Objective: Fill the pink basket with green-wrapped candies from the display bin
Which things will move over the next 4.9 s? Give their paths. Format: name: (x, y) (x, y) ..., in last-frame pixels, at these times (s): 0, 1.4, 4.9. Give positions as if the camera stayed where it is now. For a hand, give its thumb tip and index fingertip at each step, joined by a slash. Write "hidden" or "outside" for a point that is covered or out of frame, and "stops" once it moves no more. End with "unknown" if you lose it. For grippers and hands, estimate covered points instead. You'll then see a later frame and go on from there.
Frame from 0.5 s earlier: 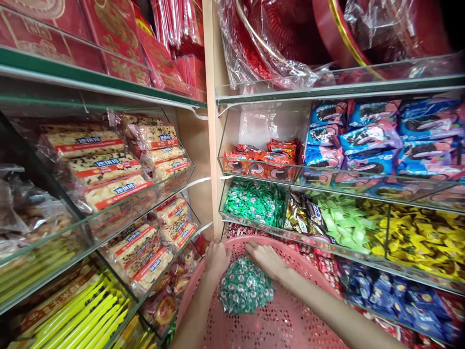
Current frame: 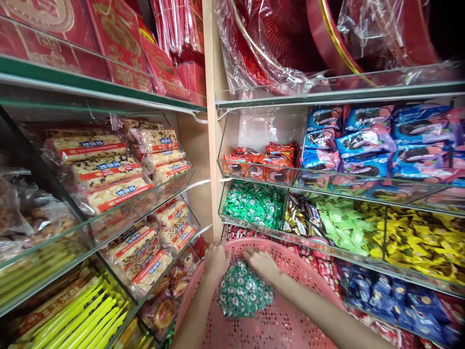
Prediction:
right hand: (251, 258)/(246, 257) (259, 219)/(256, 221) (274, 297)/(267, 285)

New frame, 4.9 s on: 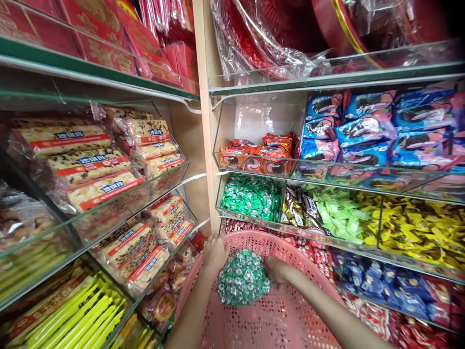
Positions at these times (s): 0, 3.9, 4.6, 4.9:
right hand: (272, 286)/(264, 275) (271, 269)/(268, 265) (269, 258)/(267, 261) (252, 225)/(252, 229)

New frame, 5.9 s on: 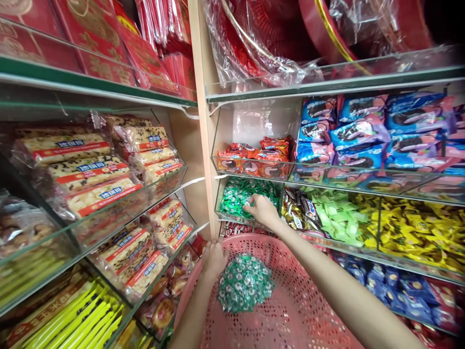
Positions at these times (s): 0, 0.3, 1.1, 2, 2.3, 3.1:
handful of green-wrapped candies: (248, 204) (243, 254) hidden hidden hidden hidden
right hand: (246, 207)/(249, 205) (245, 258)/(247, 253) (272, 271)/(269, 266) (268, 269)/(265, 262) (257, 257)/(256, 255) (256, 211)/(257, 211)

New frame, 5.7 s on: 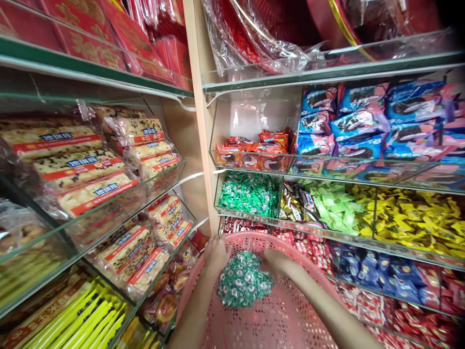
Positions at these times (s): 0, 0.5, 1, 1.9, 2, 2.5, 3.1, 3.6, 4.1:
pink perforated plastic basket: (263, 304) (262, 298) (262, 298) (263, 302) (263, 303) (263, 305) (261, 300) (263, 294) (263, 291)
right hand: (264, 269)/(265, 269) (248, 206)/(248, 207) (245, 209)/(250, 203) (258, 254)/(261, 263) (264, 264)/(268, 270) (268, 269)/(271, 275) (262, 256)/(264, 260) (239, 204)/(238, 201) (233, 204)/(232, 201)

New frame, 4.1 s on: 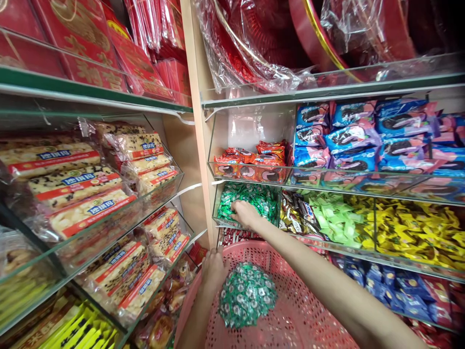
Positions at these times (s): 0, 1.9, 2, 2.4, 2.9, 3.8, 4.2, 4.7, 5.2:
pink perforated plastic basket: (266, 312) (267, 343) (269, 341) outside (268, 341) (271, 327) (269, 331) (265, 323) (263, 324)
handful of green-wrapped candies: hidden hidden hidden hidden hidden (264, 202) (255, 208) (252, 271) (249, 274)
left hand: (226, 260)/(222, 250) (225, 255)/(220, 250) (227, 255)/(221, 251) (241, 258)/(237, 253) (225, 263)/(222, 256) (224, 260)/(221, 254) stops
right hand: (233, 216)/(232, 213) outside outside outside (328, 301)/(322, 292) (261, 208)/(262, 210) (258, 214)/(256, 217) (253, 274)/(253, 275) (250, 279)/(252, 280)

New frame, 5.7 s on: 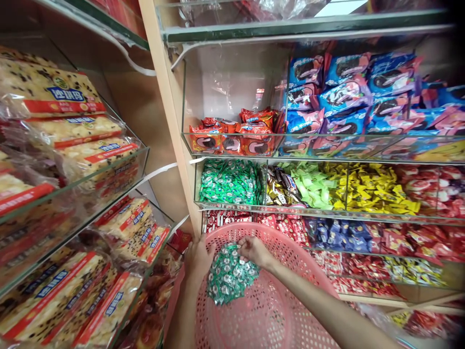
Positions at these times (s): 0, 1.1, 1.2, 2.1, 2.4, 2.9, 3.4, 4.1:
pink perforated plastic basket: (254, 296) (256, 277) (256, 279) (255, 293) stops
handful of green-wrapped candies: hidden (241, 182) (242, 182) (236, 240) (240, 246) (240, 245) (239, 248) (248, 254)
right hand: (234, 251)/(240, 247) (245, 183)/(244, 188) (245, 184)/(244, 188) (243, 242)/(244, 247) (246, 251)/(253, 255) (238, 250)/(250, 251) (236, 248)/(248, 252) (242, 247)/(251, 251)

